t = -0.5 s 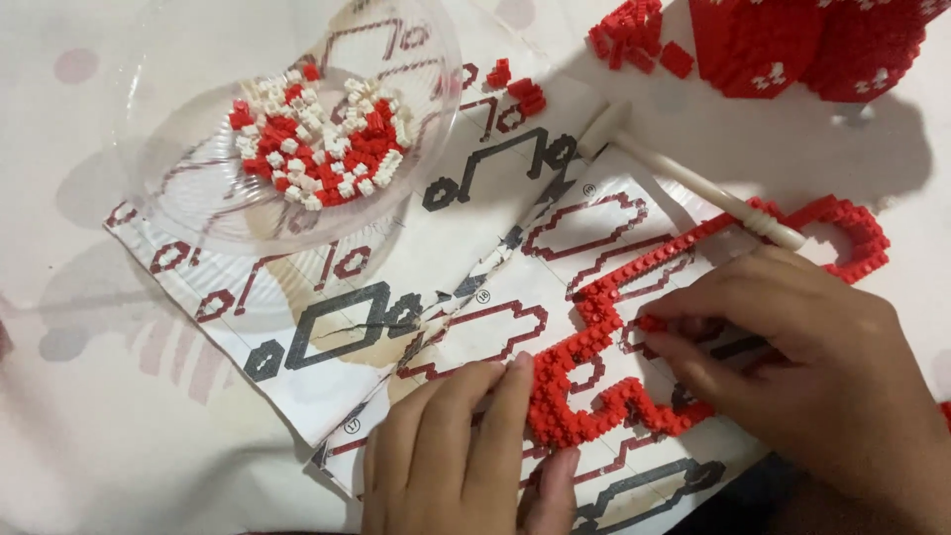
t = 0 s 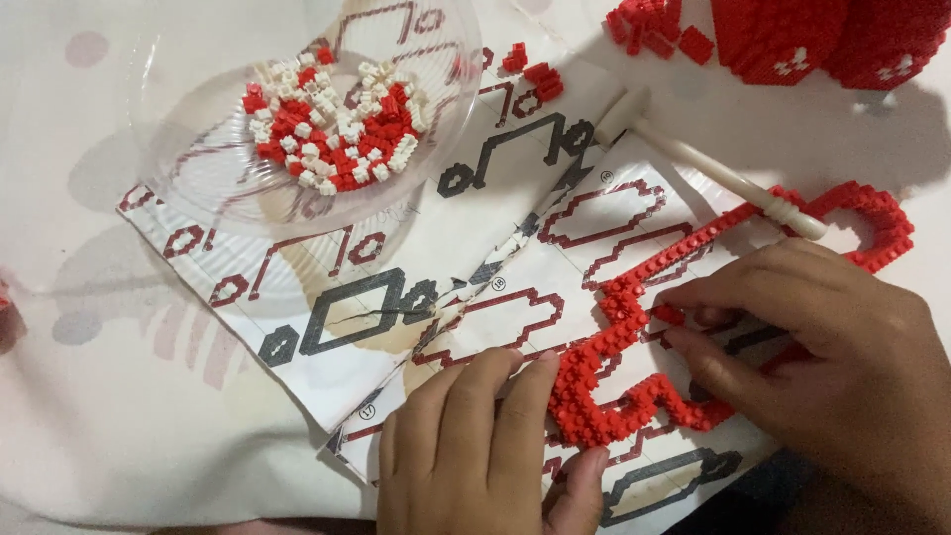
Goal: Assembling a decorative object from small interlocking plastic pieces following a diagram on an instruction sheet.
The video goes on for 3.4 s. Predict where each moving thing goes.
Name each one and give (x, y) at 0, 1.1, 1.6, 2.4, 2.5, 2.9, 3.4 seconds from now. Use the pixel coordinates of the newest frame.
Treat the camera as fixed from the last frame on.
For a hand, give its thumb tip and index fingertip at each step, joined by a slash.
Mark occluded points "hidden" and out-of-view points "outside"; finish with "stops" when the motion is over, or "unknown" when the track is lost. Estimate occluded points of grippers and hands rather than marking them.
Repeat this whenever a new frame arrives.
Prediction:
red interlocking block frame: (721, 315) (723, 312) (725, 314) (742, 311) (747, 318) (760, 326) (795, 323)
left hand: (596, 440)/(549, 355) (581, 446)/(575, 364) (578, 436)/(573, 368) (580, 450)/(576, 391) (589, 445)/(578, 392) (615, 418)/(575, 405) (610, 398)/(575, 396)
right hand: (666, 330)/(677, 303) (586, 426)/(619, 423) (593, 416)/(625, 426) (596, 438)/(618, 418) (605, 445)/(626, 424) (669, 443)/(631, 416) (647, 378)/(631, 369)

